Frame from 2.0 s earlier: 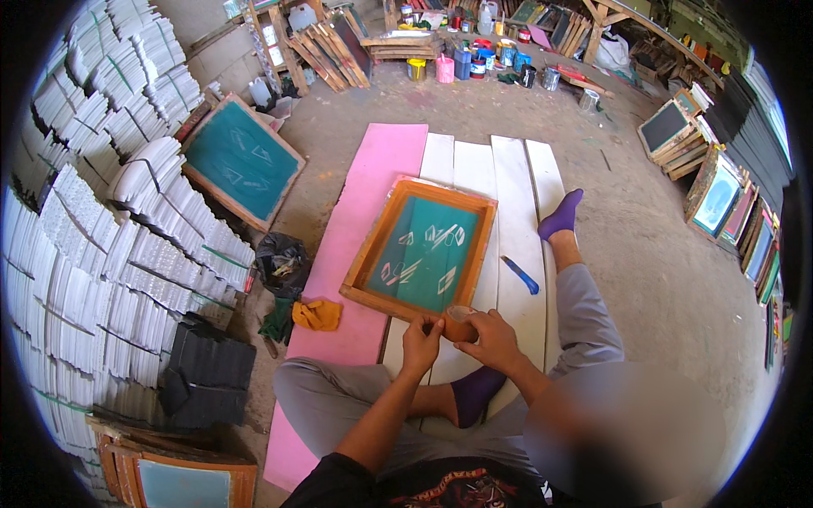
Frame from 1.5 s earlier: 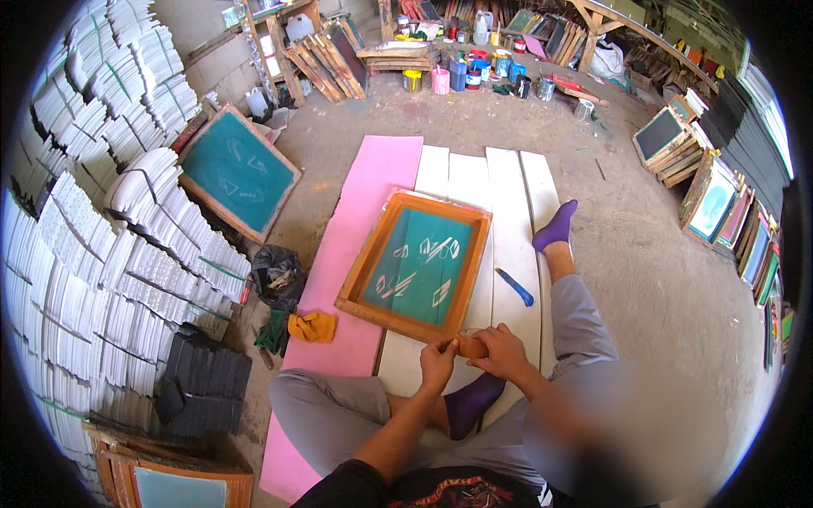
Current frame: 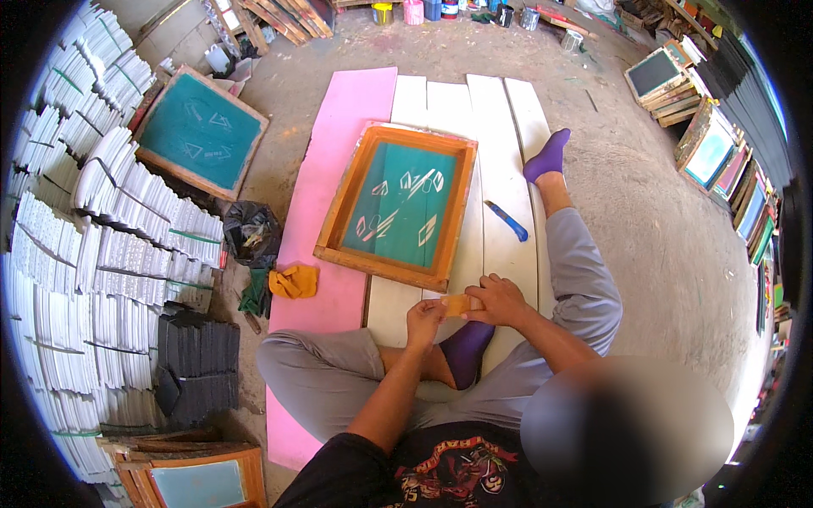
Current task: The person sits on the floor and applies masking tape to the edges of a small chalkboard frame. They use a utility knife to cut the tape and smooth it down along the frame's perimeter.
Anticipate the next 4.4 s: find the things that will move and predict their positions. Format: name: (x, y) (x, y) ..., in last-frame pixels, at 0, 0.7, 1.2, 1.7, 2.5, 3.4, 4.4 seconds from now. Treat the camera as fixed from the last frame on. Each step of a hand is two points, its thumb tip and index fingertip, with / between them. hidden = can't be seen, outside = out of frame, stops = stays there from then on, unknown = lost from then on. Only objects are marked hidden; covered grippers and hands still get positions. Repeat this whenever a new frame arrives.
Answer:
blue utility knife: (508, 221) (508, 221) (502, 213) (518, 222) (464, 327) (462, 331) (456, 269)
short piece of brown tape: hidden hidden hidden hidden hidden (427, 306) (443, 295)
left hand: (445, 302)/(441, 304) (445, 307)/(443, 310) (442, 308)/(443, 311) (447, 310)/(447, 312) (438, 306)/(438, 305) (423, 301)/(423, 300) (443, 301)/(441, 300)
right hand: (466, 320)/(470, 295) (468, 326)/(469, 298) (494, 242)/(501, 225) (518, 238)/(525, 231) (465, 347)/(470, 318) (467, 348)/(471, 327) (451, 288)/(458, 285)

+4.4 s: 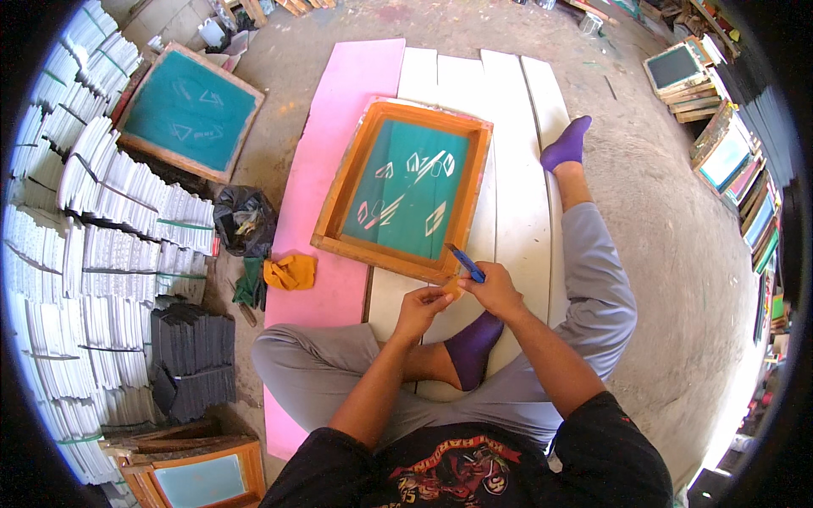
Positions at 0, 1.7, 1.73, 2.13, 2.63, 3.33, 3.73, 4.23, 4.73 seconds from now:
blue utility knife: (467, 264) (453, 255) (453, 254) (449, 255) (448, 256) (445, 259) (450, 253) (455, 244) (469, 237)
short piece of brown tape: (451, 288) (440, 275) stops
left hand: (450, 296)/(448, 294) (442, 280)/(438, 282) (442, 280)/(438, 282) (441, 277)/(434, 282) (440, 278)/(433, 281) (441, 279)/(432, 280) (440, 275)/(425, 279) (451, 275)/(426, 280) (440, 270)/(426, 284)
right hand: (460, 283)/(468, 279) (451, 267)/(456, 261) (451, 267)/(455, 260) (449, 267)/(456, 260) (450, 266)/(455, 260) (449, 266)/(456, 260) (447, 264)/(462, 255) (450, 271)/(473, 245) (464, 254)/(480, 235)

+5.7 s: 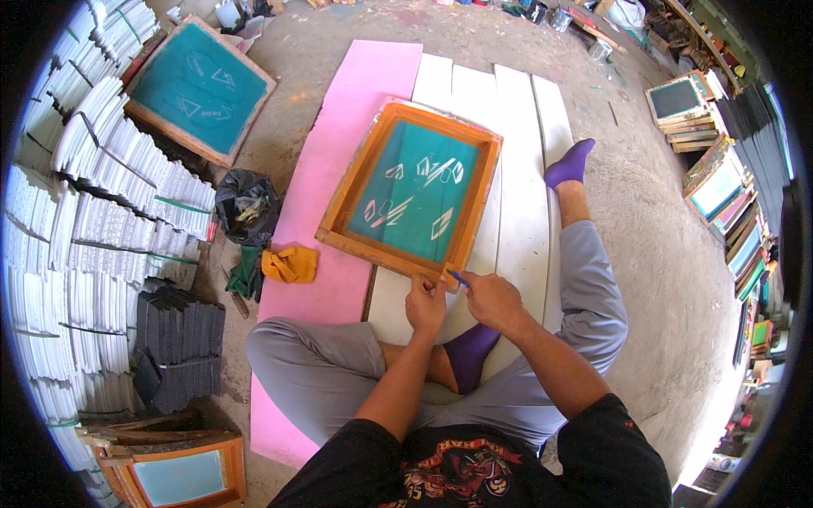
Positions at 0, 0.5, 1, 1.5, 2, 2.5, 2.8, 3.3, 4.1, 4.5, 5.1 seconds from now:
blue utility knife: (460, 278) (459, 278) (453, 264) (490, 255) (492, 258) (497, 257) (495, 257) (495, 260) (472, 254) (486, 237) (484, 216)
left hand: (443, 277)/(429, 288) (444, 278)/(430, 288) (444, 277)/(430, 287) (456, 286)/(440, 273) (452, 284)/(432, 272) (452, 283)/(436, 269) (448, 282)/(430, 271) (447, 277)/(432, 263) (441, 290)/(440, 269) (413, 256)/(399, 228) (342, 220)/(328, 210)
right hand: (469, 291)/(464, 274) (472, 291)/(463, 276) (462, 278)/(459, 262) (493, 269)/(497, 252) (494, 271)/(498, 256) (499, 270)/(503, 255) (498, 270)/(502, 254) (497, 273)/(500, 256) (451, 263)/(470, 268) (467, 244)/(482, 250) (469, 235)/(480, 235)

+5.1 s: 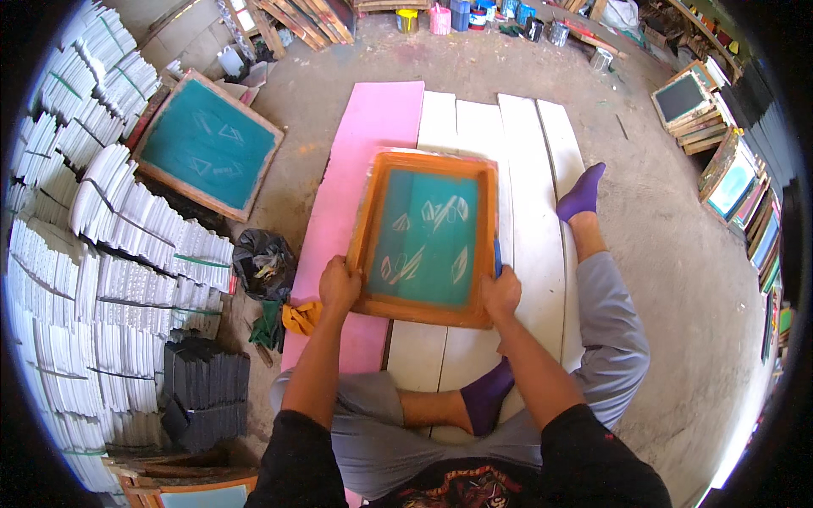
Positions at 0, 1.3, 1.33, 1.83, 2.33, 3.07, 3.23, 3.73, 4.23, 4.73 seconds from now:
wooden frame with green screen: (426, 236) (469, 245) (465, 250) (501, 280) stops
roll of brown tape: (517, 350) (517, 350) (518, 350) (514, 346) (527, 343) (511, 349) (498, 355) (514, 375) (505, 375) (495, 373)
blue utility knife: (498, 257) (540, 313) (531, 320) (526, 335) (552, 320) (559, 331) (538, 343) (527, 352) stops
left hand: (358, 271)/(344, 262) (453, 310)/(448, 288) (451, 315)/(447, 294) (483, 353)/(498, 320) (503, 349)/(503, 307) (475, 335)/(482, 302) (465, 334)/(470, 303) (472, 340)/(482, 310) (469, 343)/(479, 316) (460, 345)/(470, 317)
right hand: (484, 277)/(496, 276) (529, 329)/(533, 322) (523, 337)/(528, 326) (516, 361)/(519, 341) (545, 340)/(537, 331) (532, 336)/(535, 322) (519, 350)/(527, 333) (511, 354)/(521, 344) (514, 354)/(515, 344) (506, 357)/(510, 342)

